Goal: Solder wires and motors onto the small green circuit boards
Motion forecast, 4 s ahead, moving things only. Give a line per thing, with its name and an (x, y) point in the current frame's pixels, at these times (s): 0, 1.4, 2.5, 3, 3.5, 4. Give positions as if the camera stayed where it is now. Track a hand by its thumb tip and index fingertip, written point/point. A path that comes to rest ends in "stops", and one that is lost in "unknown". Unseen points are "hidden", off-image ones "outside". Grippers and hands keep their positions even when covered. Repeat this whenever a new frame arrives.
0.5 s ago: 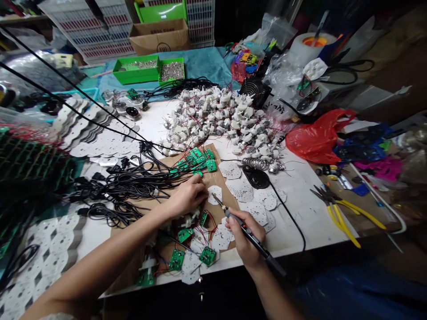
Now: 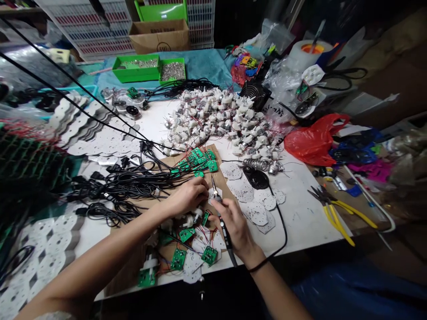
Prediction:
black soldering iron: (224, 228) (301, 229) (303, 208) (309, 221) (247, 231) (244, 231)
right hand: (214, 213)/(210, 198) (281, 202)/(275, 196) (279, 189)/(273, 191) (280, 198)/(273, 195) (233, 216)/(227, 212) (230, 216)/(224, 210)

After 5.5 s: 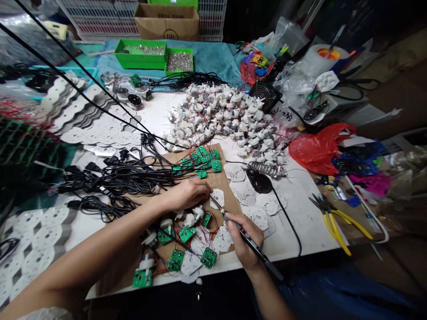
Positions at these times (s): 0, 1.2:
black soldering iron: (246, 237) (263, 245)
right hand: (232, 221)/(226, 215) (249, 224)/(243, 216)

